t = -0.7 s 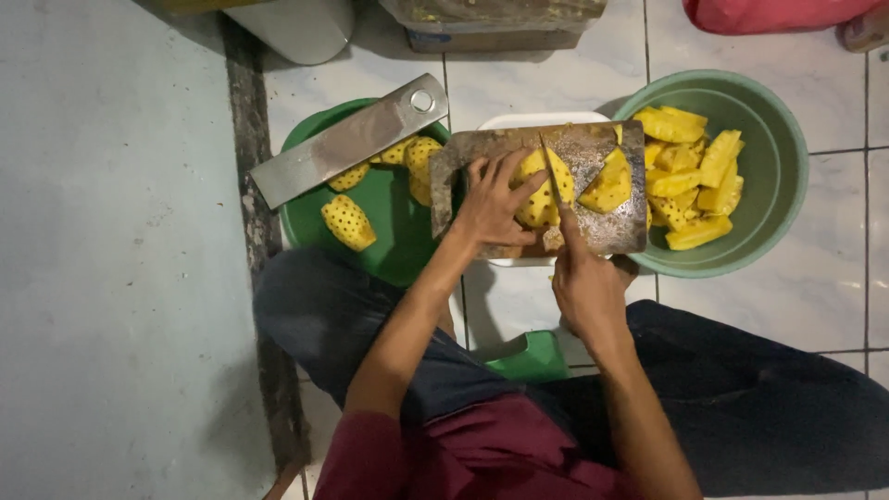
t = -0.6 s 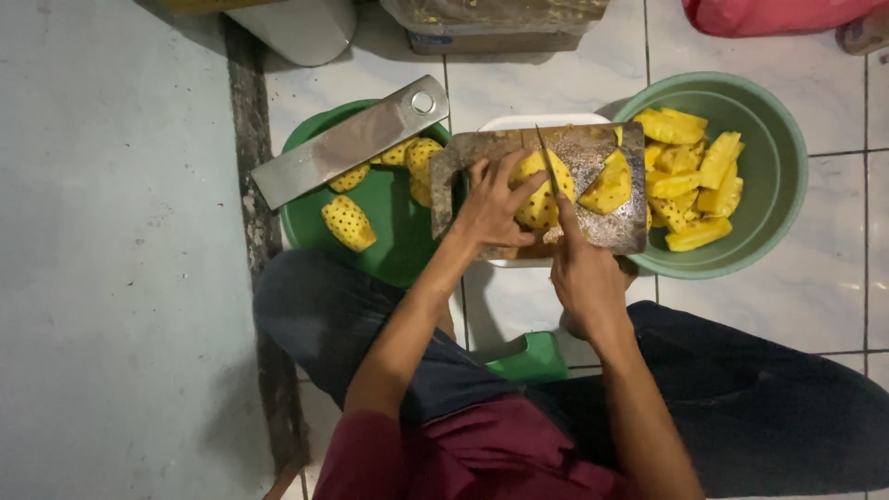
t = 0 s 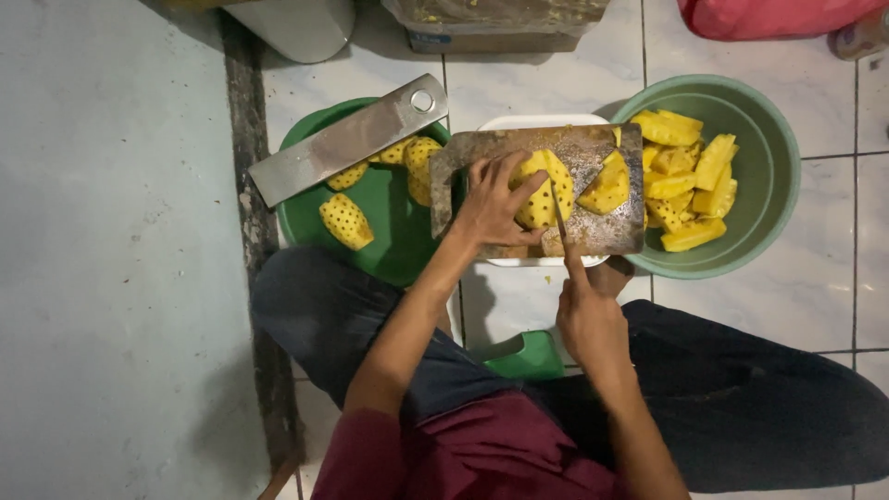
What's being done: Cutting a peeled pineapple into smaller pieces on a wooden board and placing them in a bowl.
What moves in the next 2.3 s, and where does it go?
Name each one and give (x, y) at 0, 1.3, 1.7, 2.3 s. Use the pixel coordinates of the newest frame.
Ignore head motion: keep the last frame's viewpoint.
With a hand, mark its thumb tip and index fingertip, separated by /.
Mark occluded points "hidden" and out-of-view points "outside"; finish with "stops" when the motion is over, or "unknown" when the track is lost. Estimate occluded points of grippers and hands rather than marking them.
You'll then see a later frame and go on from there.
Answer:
kitchen knife: (564, 240) (562, 249) (558, 208) (557, 262)
right hand: (567, 288)/(566, 236) (561, 300)/(568, 263) (558, 259)/(562, 214) (554, 312)/(566, 273)

